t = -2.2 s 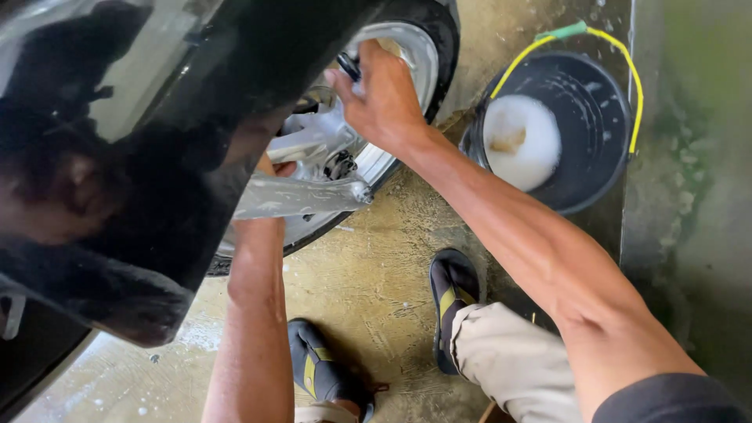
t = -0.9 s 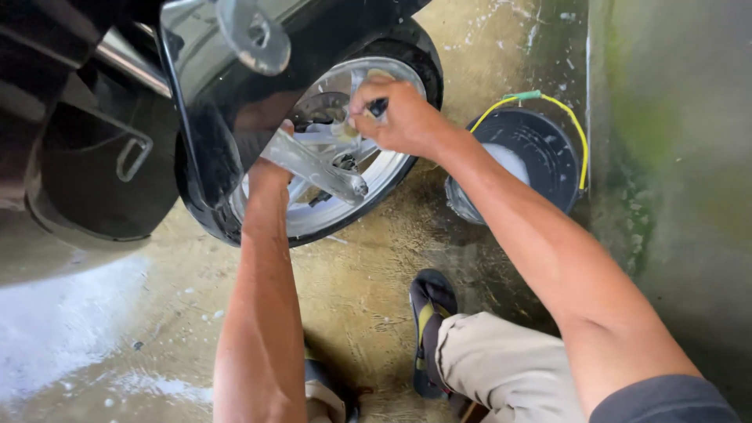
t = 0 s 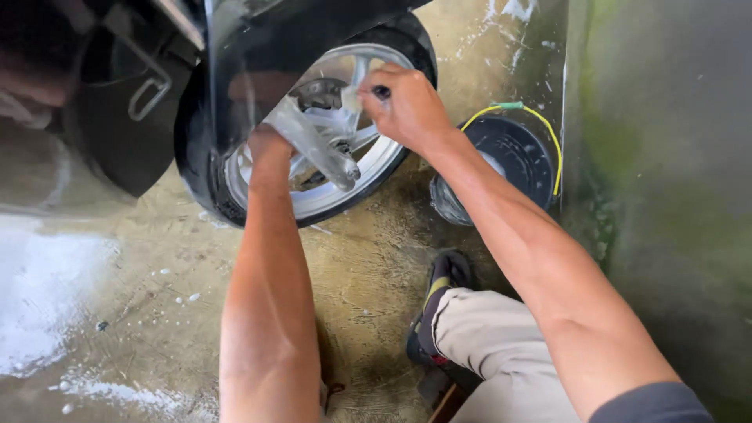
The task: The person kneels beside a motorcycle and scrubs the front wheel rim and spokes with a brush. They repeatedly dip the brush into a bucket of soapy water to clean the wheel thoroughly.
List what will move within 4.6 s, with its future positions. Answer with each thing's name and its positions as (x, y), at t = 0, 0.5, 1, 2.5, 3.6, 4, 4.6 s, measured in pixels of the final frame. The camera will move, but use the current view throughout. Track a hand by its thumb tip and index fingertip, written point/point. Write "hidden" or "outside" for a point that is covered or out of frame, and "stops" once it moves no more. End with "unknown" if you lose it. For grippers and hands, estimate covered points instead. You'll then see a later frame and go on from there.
small scrub brush with black handle: (365, 95) (364, 75) (349, 64) (376, 85) (368, 87) (386, 89) (347, 97)
left hand: (299, 123)/(300, 122) (309, 132)/(292, 133) (295, 130)/(282, 132) (314, 161)/(316, 157) (332, 105)/(339, 73) (303, 121)/(302, 117) (293, 96)/(281, 96)
right hand: (366, 93)/(367, 90) (351, 75)/(345, 78) (326, 72)/(335, 74) (372, 92)/(369, 88) (369, 117)/(372, 110) (392, 110)/(385, 101) (339, 94)/(334, 89)

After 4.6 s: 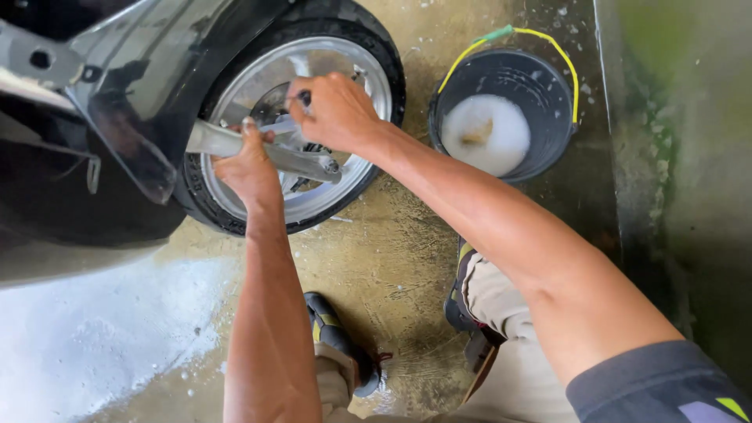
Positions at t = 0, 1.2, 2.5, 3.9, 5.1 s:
small scrub brush with black handle: (304, 103) (313, 123) (319, 128) (317, 118) (312, 108)
left hand: (249, 123)/(240, 126) (305, 154)/(287, 158) (307, 161)/(287, 160) (321, 160)/(302, 166) (262, 145)/(254, 136)
right hand: (294, 104)/(290, 99) (307, 130)/(310, 136) (308, 127)/(323, 144) (314, 120)/(315, 128) (307, 113)/(304, 115)

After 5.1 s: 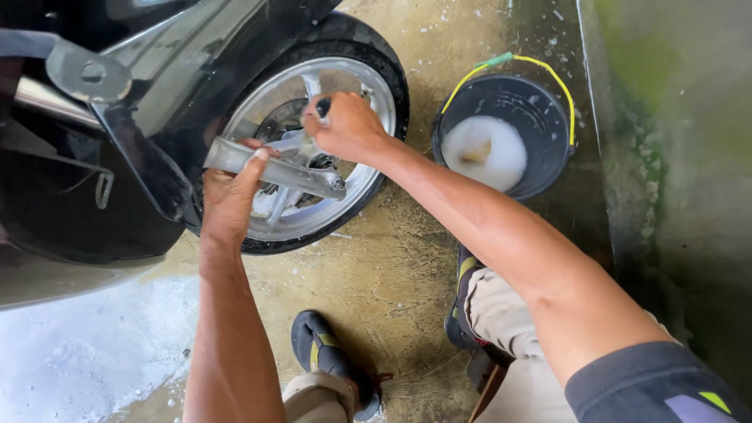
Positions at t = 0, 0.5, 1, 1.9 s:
small scrub brush with black handle: (316, 121) (319, 129) (319, 130) (469, 136)
left hand: (267, 154)/(259, 145) (272, 138)/(259, 165) (278, 147)/(267, 169) (277, 156)/(270, 161)
right hand: (311, 125)/(308, 127) (312, 129)/(308, 134) (317, 130)/(315, 134) (470, 138)/(473, 153)

